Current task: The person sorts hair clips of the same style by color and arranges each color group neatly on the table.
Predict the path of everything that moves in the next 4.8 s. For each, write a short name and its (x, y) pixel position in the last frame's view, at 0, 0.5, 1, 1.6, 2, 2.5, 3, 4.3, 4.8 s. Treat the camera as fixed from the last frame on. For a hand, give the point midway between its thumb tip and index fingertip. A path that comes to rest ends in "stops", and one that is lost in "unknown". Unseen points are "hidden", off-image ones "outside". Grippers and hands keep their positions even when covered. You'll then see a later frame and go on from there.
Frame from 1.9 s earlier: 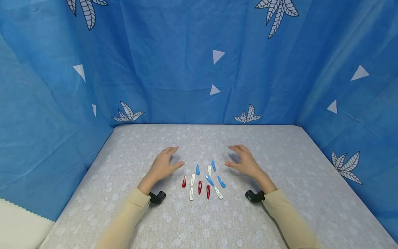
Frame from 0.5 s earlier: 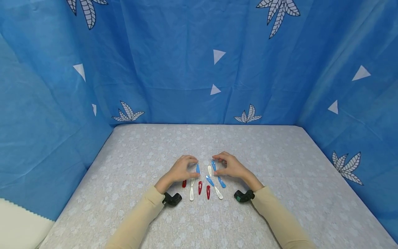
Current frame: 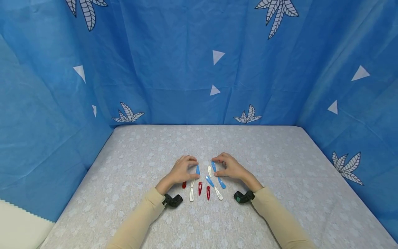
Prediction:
blue hair clip: (198, 171) (198, 171) (198, 171) (195, 167) (190, 159) (188, 150) (188, 153) stops
blue hair clip: (214, 167) (214, 167) (214, 166) (215, 163) (214, 155) (201, 146) (195, 151) (194, 154) (194, 155)
left hand: (199, 171) (199, 171) (199, 171) (196, 168) (190, 159) (188, 150) stops
right hand: (212, 168) (212, 168) (212, 168) (214, 165) (213, 155) (200, 146) (193, 153) (192, 155) (201, 153)

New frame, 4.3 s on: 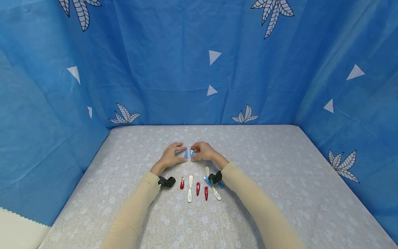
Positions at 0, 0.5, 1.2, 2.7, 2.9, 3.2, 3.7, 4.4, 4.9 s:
blue hair clip: (208, 182) (208, 182) (208, 182) (208, 182) (208, 182) (208, 182) (208, 181) (208, 177) (207, 166)
right hand: (190, 156) (198, 154) (210, 174) (206, 184) (206, 184) (206, 184) (206, 184) (207, 179) (206, 168)

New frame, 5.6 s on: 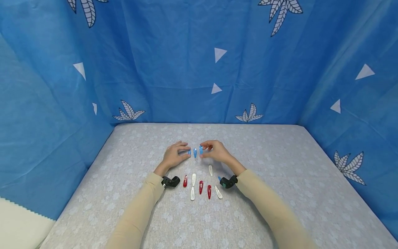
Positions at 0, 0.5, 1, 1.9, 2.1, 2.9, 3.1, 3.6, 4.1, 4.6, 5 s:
right hand: (199, 151) (198, 152) (198, 153) (199, 154) (199, 154) (210, 157) (213, 159) (218, 168) (223, 177) (225, 182) (224, 183)

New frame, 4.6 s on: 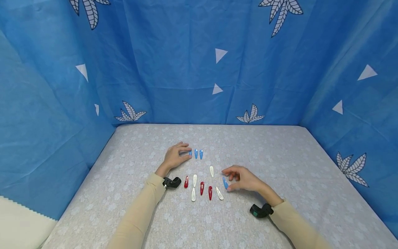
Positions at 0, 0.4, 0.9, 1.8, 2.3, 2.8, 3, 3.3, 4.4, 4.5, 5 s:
blue hair clip: (225, 183) (225, 183) (225, 183) (224, 183) (224, 179) (226, 169) (223, 163) (218, 154) (207, 150) stops
right hand: (226, 182) (224, 184) (224, 185) (223, 185) (224, 181) (225, 171) (222, 163) (217, 155) (206, 151) (206, 152) (205, 154)

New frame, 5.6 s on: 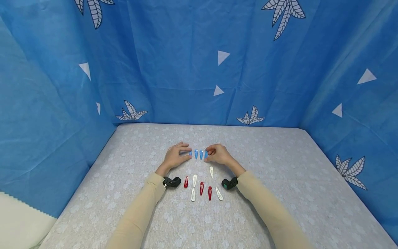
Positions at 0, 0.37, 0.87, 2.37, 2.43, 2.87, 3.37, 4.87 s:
left hand: (190, 154) (191, 154) (191, 154) (191, 154) (191, 154) (190, 152) (191, 164) (196, 183)
right hand: (205, 156) (204, 157) (205, 156) (216, 169) (216, 170) (215, 172) (215, 171) (211, 174)

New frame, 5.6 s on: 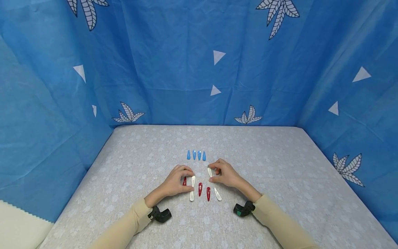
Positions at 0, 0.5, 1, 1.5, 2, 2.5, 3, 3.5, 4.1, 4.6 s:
white hair clip: (193, 181) (193, 181) (190, 173) (187, 161) (188, 164) stops
white hair clip: (210, 172) (210, 173) (211, 170) (202, 162) (195, 164) stops
left hand: (194, 184) (194, 184) (191, 176) (187, 162) (188, 165) stops
right hand: (208, 175) (208, 176) (209, 173) (200, 165) (193, 166) (192, 167) (191, 167) (193, 167) (202, 169) (216, 182)

